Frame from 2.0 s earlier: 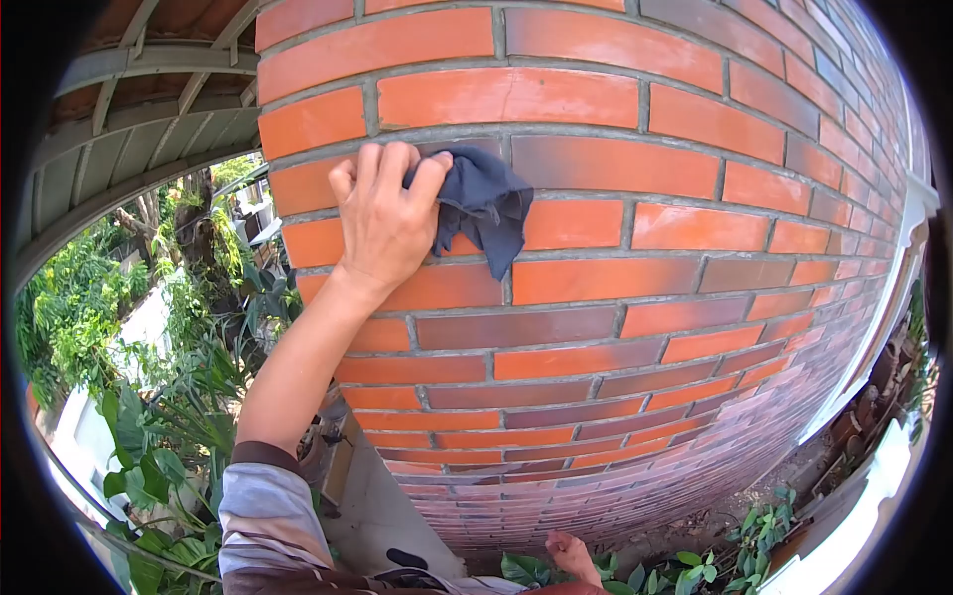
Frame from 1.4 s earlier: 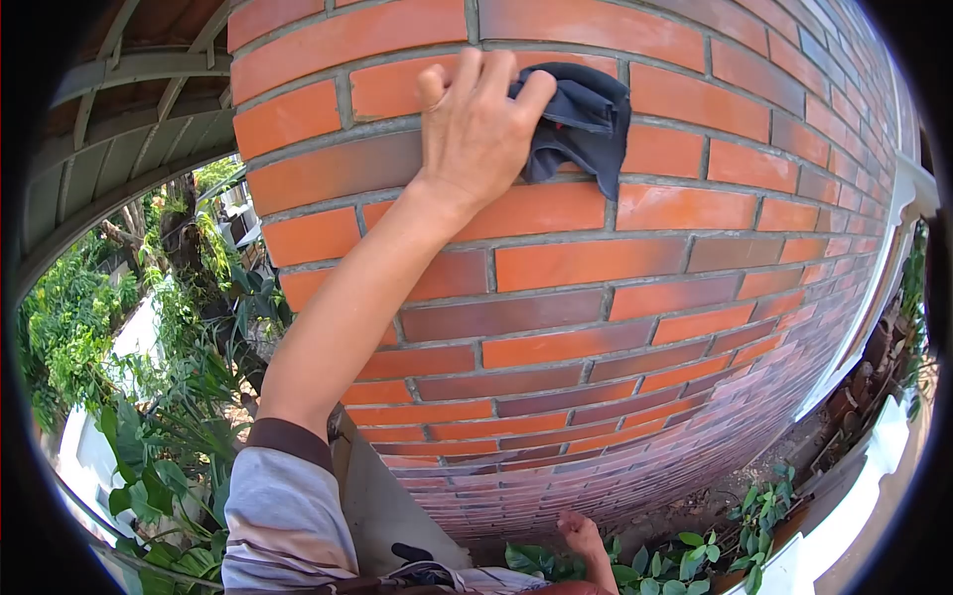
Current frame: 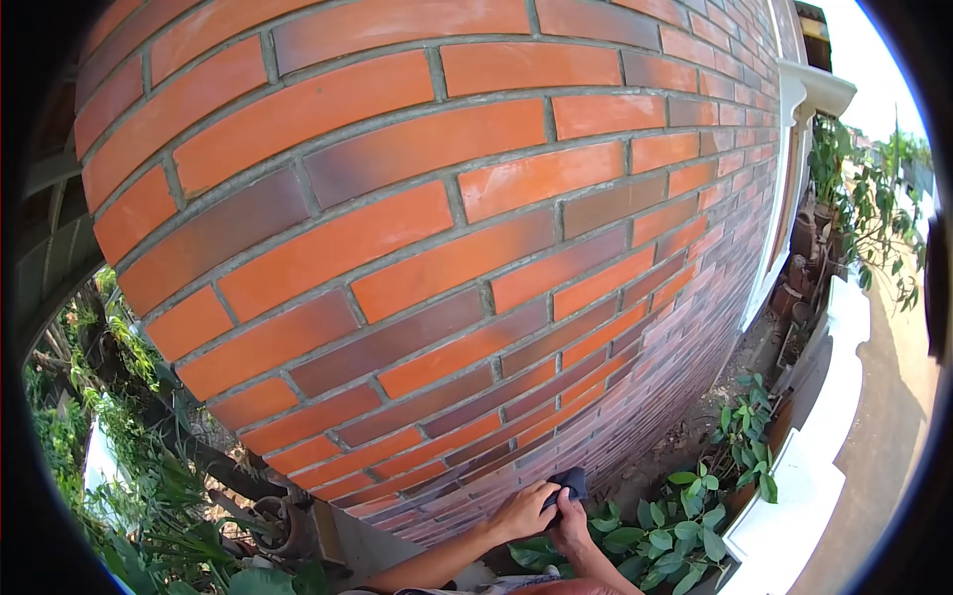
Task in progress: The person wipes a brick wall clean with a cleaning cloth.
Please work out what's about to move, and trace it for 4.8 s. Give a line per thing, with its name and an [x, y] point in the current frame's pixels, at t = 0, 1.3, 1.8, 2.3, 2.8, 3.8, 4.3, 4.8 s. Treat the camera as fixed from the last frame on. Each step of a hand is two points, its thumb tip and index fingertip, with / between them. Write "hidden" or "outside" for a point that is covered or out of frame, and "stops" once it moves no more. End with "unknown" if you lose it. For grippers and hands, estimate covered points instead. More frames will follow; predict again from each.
dark blue cleaning cloth: [567, 488] [657, 269] [653, 306] [636, 331] [705, 263] hidden hidden [641, 359]
left hand: [557, 507]/[557, 487] [385, 431]/[356, 411] [389, 430]/[358, 409] [390, 429]/[360, 409] [398, 427]/[359, 408] unknown
right hand: [565, 489]/[548, 490] [645, 275]/[647, 267] [635, 313]/[640, 313] [622, 338]/[630, 325] [699, 262]/[701, 264] unknown

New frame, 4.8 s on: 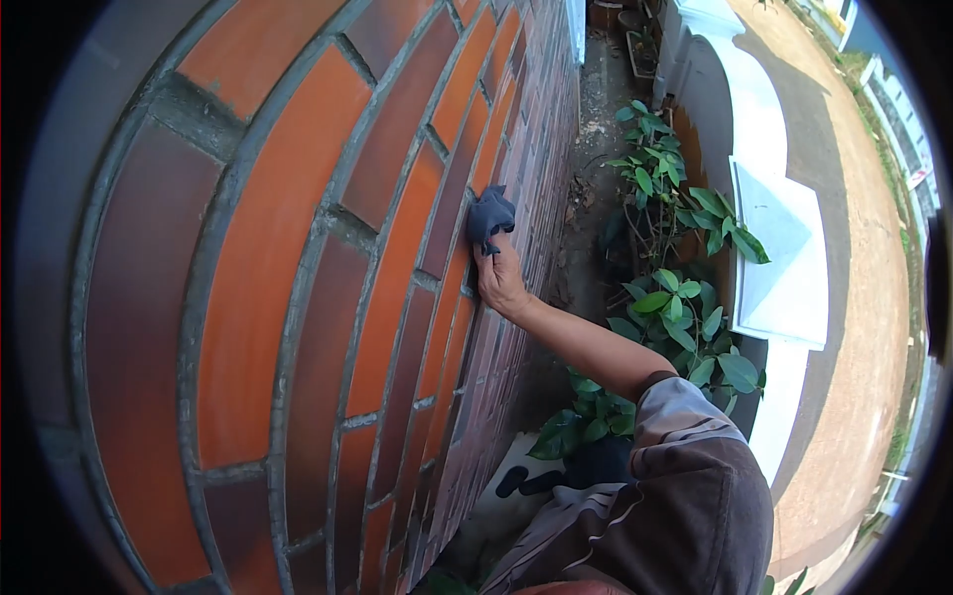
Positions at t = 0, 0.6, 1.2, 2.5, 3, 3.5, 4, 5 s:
dark blue cleaning cloth: [491, 217] [498, 93] [504, 186] hidden hidden hidden [455, 413] [430, 483]
right hand: [483, 235]/[477, 211] [487, 114]/[483, 114] [478, 225]/[480, 205] unknown

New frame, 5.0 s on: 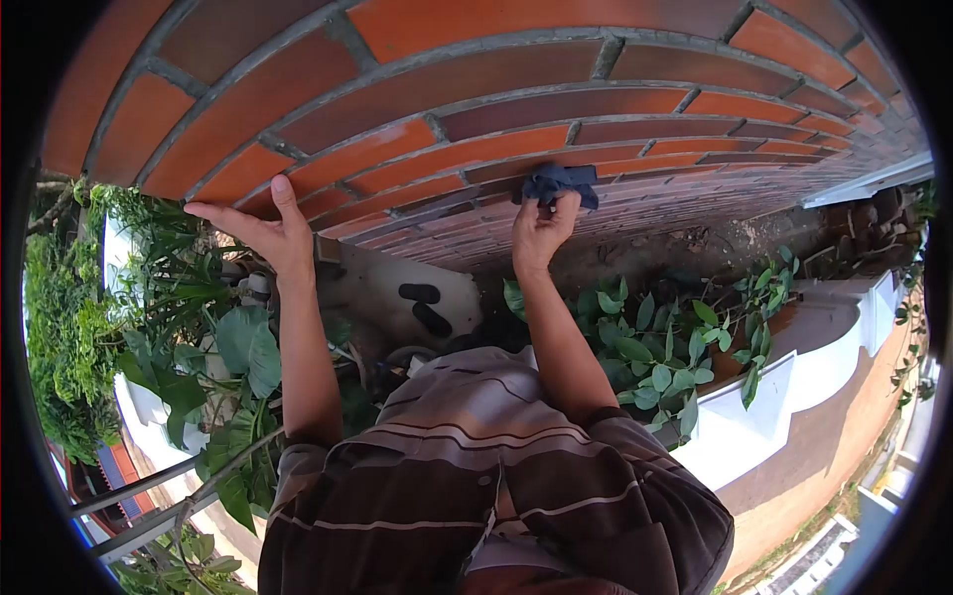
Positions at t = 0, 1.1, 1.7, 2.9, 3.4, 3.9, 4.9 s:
dark blue cleaning cloth: [557, 184] [393, 176] [314, 199] [538, 179] [518, 152] [621, 58] [769, 80]
left hand: [281, 173]/[190, 204] [257, 204]/[240, 185] [253, 204]/[239, 183] [315, 287]/[288, 268] [305, 189]/[229, 174] [318, 165]/[263, 146] unknown
right hand: [530, 194]/[540, 194] [398, 190]/[401, 181] [320, 217]/[298, 210] [552, 184]/[555, 171] [510, 164]/[508, 150] [596, 81]/[615, 59] [710, 62]/[771, 78]

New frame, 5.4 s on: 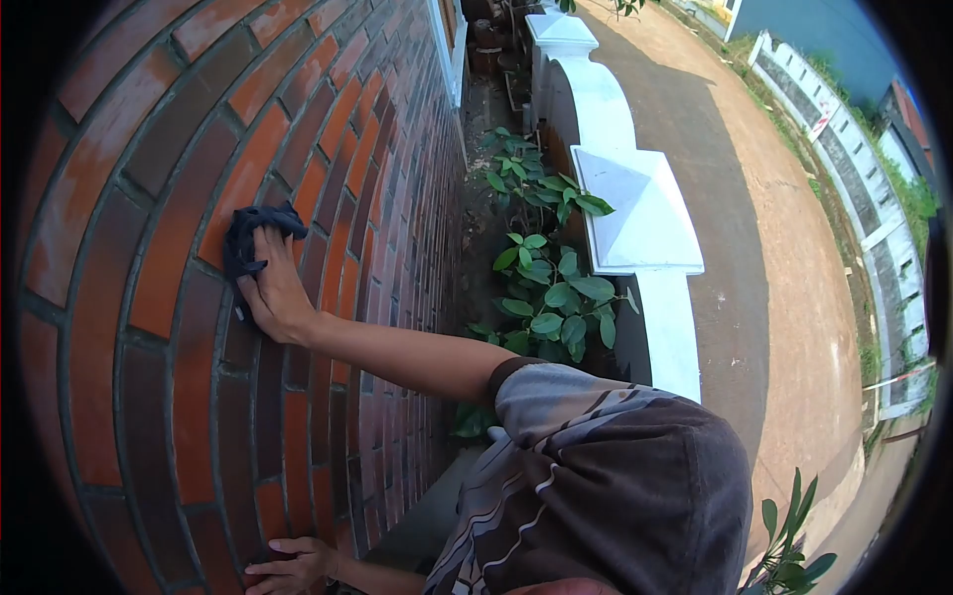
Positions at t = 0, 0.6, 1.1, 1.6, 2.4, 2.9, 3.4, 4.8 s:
dark blue cleaning cloth: [258, 235] [253, 174] [273, 283] [274, 287] [217, 278] [87, 245] hidden hidden
right hand: [244, 288]/[258, 232] [238, 205]/[257, 160] [274, 330]/[264, 281] [273, 332]/[268, 283] [235, 301]/[206, 263] [117, 242]/[84, 203] [120, 44]/[136, 8] unknown

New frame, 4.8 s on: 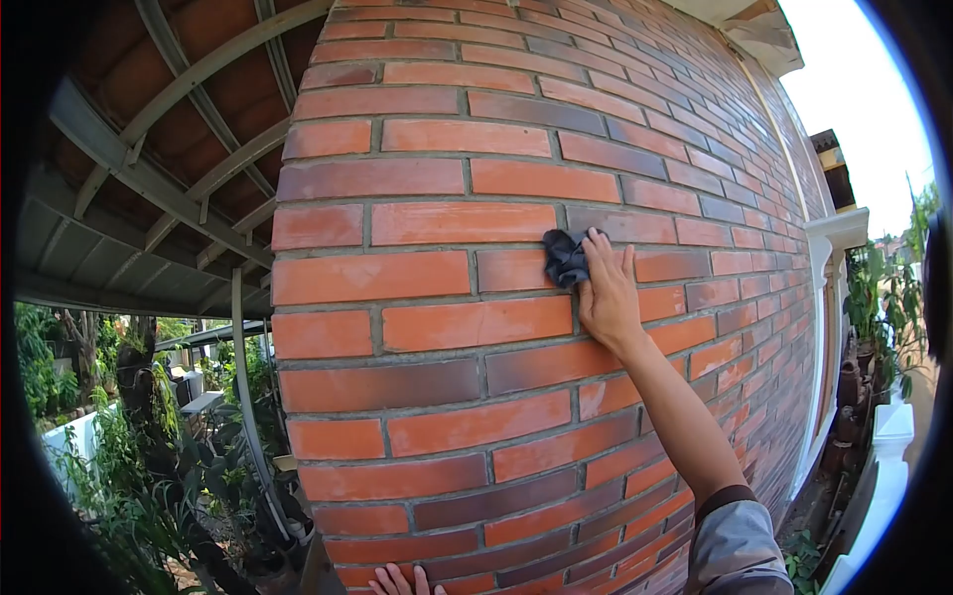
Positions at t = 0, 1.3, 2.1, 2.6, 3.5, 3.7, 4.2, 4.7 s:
dark blue cleaning cloth: [567, 257] [391, 128] [402, 121] [410, 116] [606, 294] [463, 512] [450, 428] [625, 446]
left hand: [436, 586]/[415, 564] [447, 588]/[422, 565] [439, 590]/[424, 565] [439, 589]/[423, 565] [437, 586]/[419, 562] [437, 585]/[419, 561] [445, 586]/[418, 561] [369, 570]/[324, 551]
right hand: [590, 279]/[592, 246] [422, 141]/[417, 120] [301, 128]/[295, 112] [412, 128]/[400, 110] [597, 306]/[596, 281] [495, 515]/[477, 503] [464, 469]/[457, 442] [594, 468]/[608, 446]

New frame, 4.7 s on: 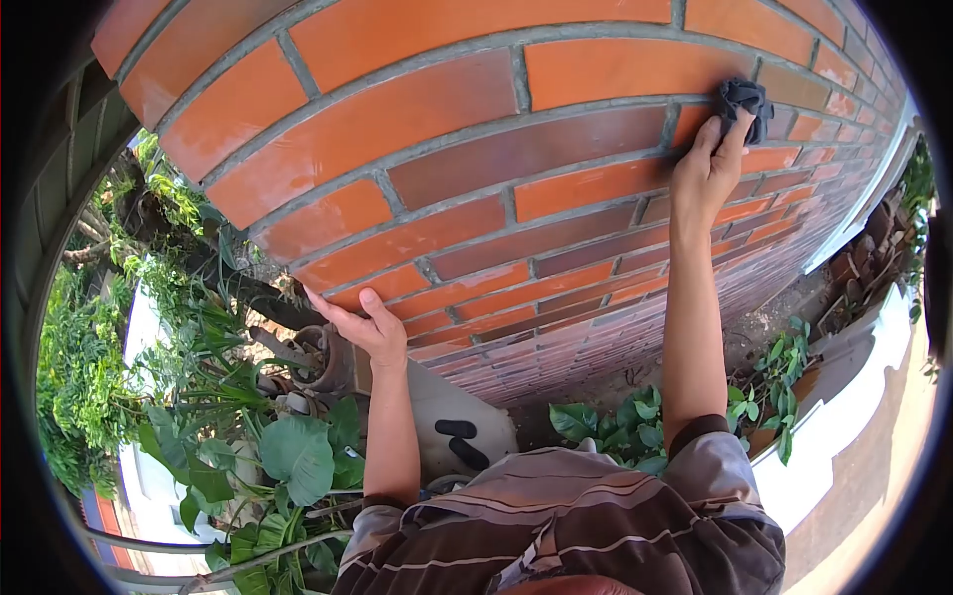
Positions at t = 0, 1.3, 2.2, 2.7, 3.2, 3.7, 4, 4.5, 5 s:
dark blue cleaning cloth: [742, 109] [629, 50] [723, 96] [612, 123] [455, 188] outside [435, 157] [257, 223] [702, 49]
left hand: [363, 292]/[306, 284] [347, 302]/[310, 287] [346, 301]/[311, 283] [345, 304]/[310, 285] [344, 302]/[309, 286] [346, 302]/[312, 287] [345, 302]/[312, 284] [334, 326]/[305, 291] [341, 324]/[314, 282]
right hand: [689, 123]/[714, 96] [609, 101]/[627, 54] [697, 103]/[710, 76] [595, 154]/[603, 101] [465, 211]/[426, 176] outside [448, 175]/[410, 136] [289, 269]/[248, 242] [674, 69]/[698, 32]

